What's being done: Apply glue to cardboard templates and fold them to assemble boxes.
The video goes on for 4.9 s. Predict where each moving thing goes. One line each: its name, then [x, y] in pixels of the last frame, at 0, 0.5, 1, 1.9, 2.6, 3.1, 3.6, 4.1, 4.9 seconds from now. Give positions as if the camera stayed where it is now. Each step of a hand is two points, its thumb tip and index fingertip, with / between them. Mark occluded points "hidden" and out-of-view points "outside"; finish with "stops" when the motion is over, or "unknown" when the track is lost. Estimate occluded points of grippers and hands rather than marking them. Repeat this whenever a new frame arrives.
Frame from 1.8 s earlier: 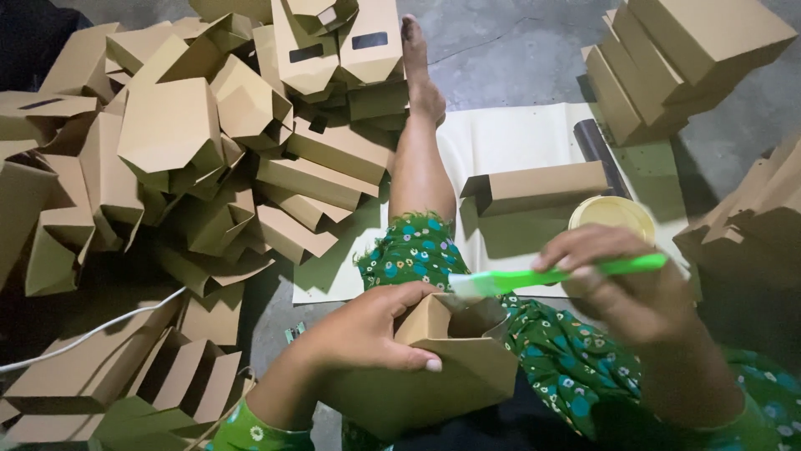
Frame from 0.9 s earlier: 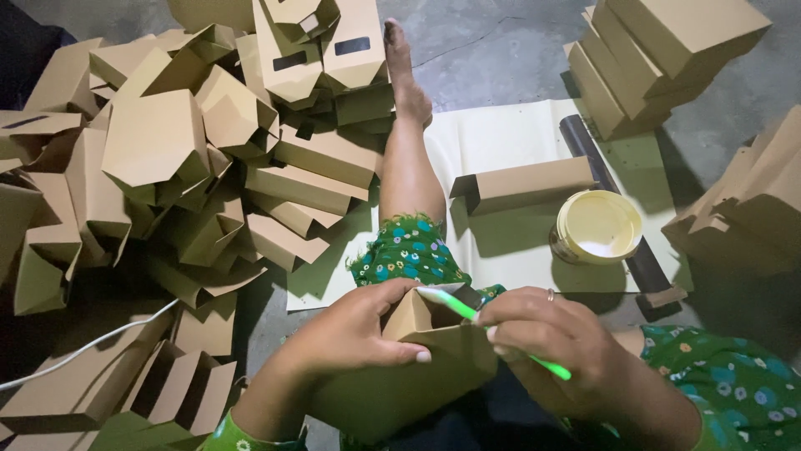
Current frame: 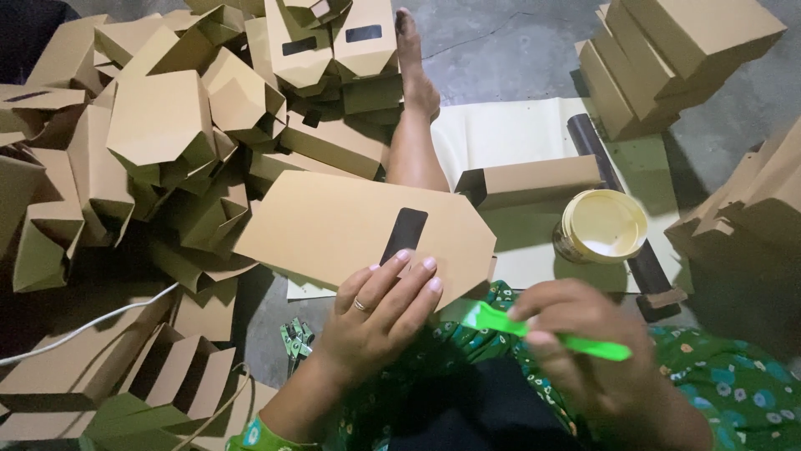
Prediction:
green glue brush: [541, 332] [560, 330] [524, 331] [522, 332] [571, 281] [561, 283] [595, 259] [586, 271] [759, 239]
brown cardboard box with window: [365, 241] [363, 236] [363, 233] [366, 237] [369, 254] [366, 250] [369, 255] [367, 246] [444, 163]
left hand: [430, 300]/[437, 283] [437, 299]/[441, 285] [435, 299]/[438, 285] [432, 302]/[439, 285] [413, 318]/[412, 323] [410, 323]/[409, 324] [407, 322]/[401, 325] [417, 323]/[417, 322] [475, 207]/[493, 161]
right hand: [546, 337]/[537, 332] [550, 335]/[543, 335] [522, 345]/[524, 335] [510, 347]/[517, 336] [576, 296]/[568, 289] [570, 293]/[558, 287] [641, 245]/[632, 253] [595, 271]/[582, 267] [786, 227]/[782, 231]

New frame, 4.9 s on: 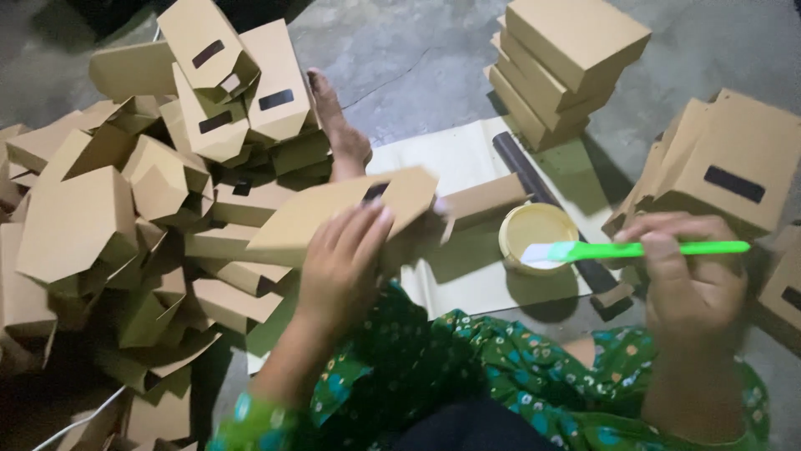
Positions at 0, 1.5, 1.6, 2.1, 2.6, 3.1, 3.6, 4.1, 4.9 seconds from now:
green glue brush: [633, 251] [540, 247] [545, 247] [587, 216] [578, 218] [548, 359] [545, 369] [533, 374] [516, 400]
brown cardboard box with window: [348, 223] [468, 207] stops
brown cardboard box with window: [206, 48] [206, 48] [206, 48] [134, 80] outside outside outside [395, 443] [381, 442]
left hand: [391, 257]/[390, 215] [249, 124]/[244, 106] [232, 119]/[233, 106] [146, 113]/[79, 94] [286, 410]/[288, 371] outside/[366, 410] outside/[417, 387] [410, 448]/[430, 366] [388, 437]/[407, 357]
right hand: [651, 236]/[650, 240] [542, 253]/[542, 246] [545, 253]/[546, 245] [595, 213]/[589, 212] [626, 211]/[611, 210] [594, 349]/[575, 347] [566, 372]/[548, 368] [546, 380]/[530, 372] [534, 411]/[517, 404]

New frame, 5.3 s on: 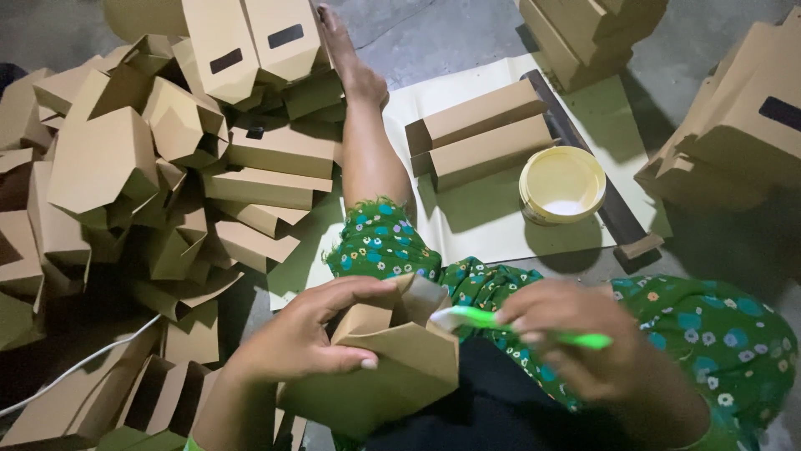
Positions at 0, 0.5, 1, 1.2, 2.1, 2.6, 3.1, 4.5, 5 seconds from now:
green glue brush: [521, 327] [541, 255] [547, 273] [528, 307] [502, 282] [507, 240] [491, 276] [481, 293] [490, 288]
brown cardboard box with window: [378, 363] [373, 338] [362, 335] [368, 337] [383, 359] [380, 371] [374, 366] [311, 236] [316, 236]
left hand: [376, 363]/[393, 285] [349, 372]/[345, 276] [344, 360]/[336, 273] [359, 366]/[355, 272] [400, 360]/[405, 280] [389, 372]/[411, 299] [393, 353]/[408, 296] [385, 279]/[390, 266] [380, 285]/[391, 268]
right hand: [547, 339]/[528, 334] [586, 248]/[575, 245] [594, 275]/[581, 272] [543, 315]/[531, 319] [518, 292]/[499, 288] [536, 225]/[524, 227] [512, 278]/[497, 271] [486, 299]/[478, 291] [498, 289]/[490, 285]

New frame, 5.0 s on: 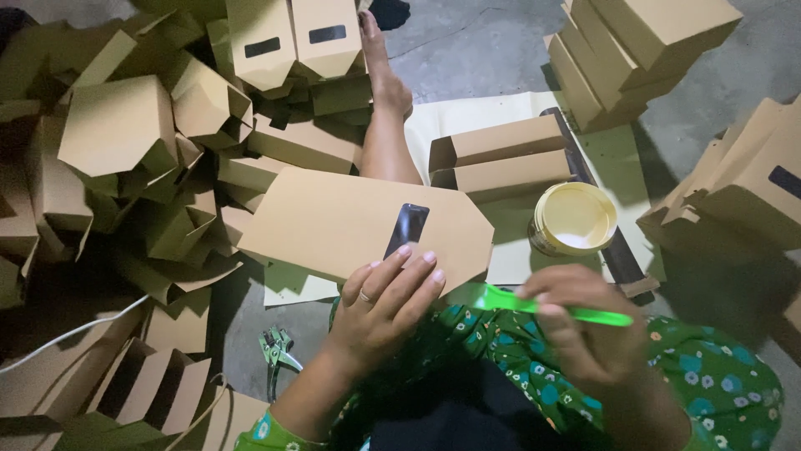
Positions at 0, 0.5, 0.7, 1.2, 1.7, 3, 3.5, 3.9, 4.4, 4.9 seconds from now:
green glue brush: [541, 306] [562, 300] [555, 319] [582, 300] [550, 279] [590, 258] [560, 264] [567, 263] [588, 256] [599, 235]
brown cardboard box with window: [368, 232] [363, 234] [369, 234] [370, 237] [373, 250] [373, 254] [370, 251] [372, 253] [376, 242] [412, 217]
left hand: [422, 289]/[438, 274] [426, 289]/[426, 279] [422, 284]/[430, 280] [415, 294]/[428, 285] [421, 315]/[422, 315] [411, 323]/[412, 320] [413, 318]/[414, 318] [416, 322]/[418, 324] [420, 309]/[424, 310] [436, 273]/[442, 265]
right hand: [550, 307]/[540, 303] [583, 308]/[569, 300] [569, 328]/[558, 318] [594, 309]/[583, 303] [556, 282]/[549, 274] [620, 252]/[608, 261] [585, 260]/[574, 266] [580, 263]/[558, 265] [616, 253]/[602, 261] [652, 231]/[636, 236]

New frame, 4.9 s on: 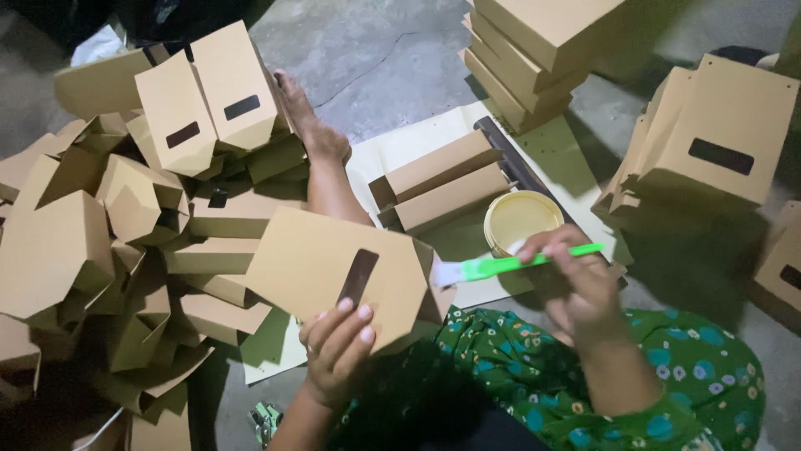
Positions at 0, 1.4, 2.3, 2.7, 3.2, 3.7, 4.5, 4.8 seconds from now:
green glue brush: [517, 262] [592, 211] [594, 198] [521, 210] [523, 210] [559, 219] [479, 368] [492, 365]
brown cardboard box with window: [344, 278] [448, 198] stops
brown cardboard box with window: [235, 84] [235, 84] [190, 175] [220, 405] [266, 427] outside outside outside
left hand: [368, 338]/[368, 331] [328, 148]/[321, 141] [149, 210]/[90, 193] [174, 429]/[162, 360] [271, 425]/[261, 368] outside/[302, 374] outside/[370, 379] outside/[371, 370]
right hand: [564, 248]/[550, 257] [604, 214]/[607, 207] [609, 203]/[618, 187] [523, 213]/[517, 208] [526, 217]/[527, 215] [624, 219]/[607, 208] [501, 368]/[480, 365] [509, 375]/[488, 368]

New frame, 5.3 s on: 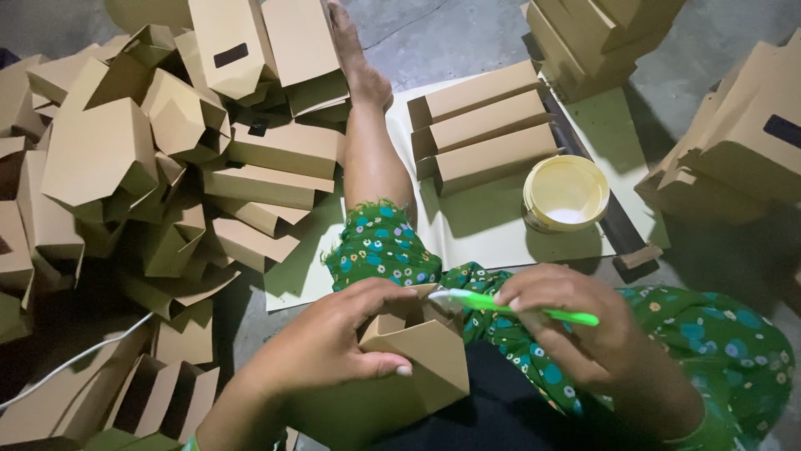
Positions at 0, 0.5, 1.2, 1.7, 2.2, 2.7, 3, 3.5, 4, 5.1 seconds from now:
green glue brush: [513, 306] [533, 309] [523, 298] [497, 254] [511, 286] [565, 306] [497, 332] [633, 256] [478, 224] [510, 298]
brown cardboard box with window: [386, 366] [383, 364] [379, 373] [379, 374] [378, 369] [371, 367] [368, 365] [369, 327] [339, 330] [389, 329]
left hand: [406, 372]/[415, 293] [402, 368]/[413, 288] [418, 370]/[416, 258] [415, 374]/[416, 254] [417, 364]/[409, 247] [399, 357]/[385, 239] [384, 359]/[364, 242] [335, 321]/[338, 278] [318, 334]/[321, 314] [377, 359]/[385, 320]
right hand: [540, 326]/[522, 307] [548, 336]/[530, 314] [539, 315]/[522, 300] [527, 240]/[519, 240] [531, 307]/[513, 286] [570, 329]/[553, 308] [512, 347]/[496, 340] [674, 268]/[670, 256] [522, 214]/[516, 208] [522, 293]/[496, 312]

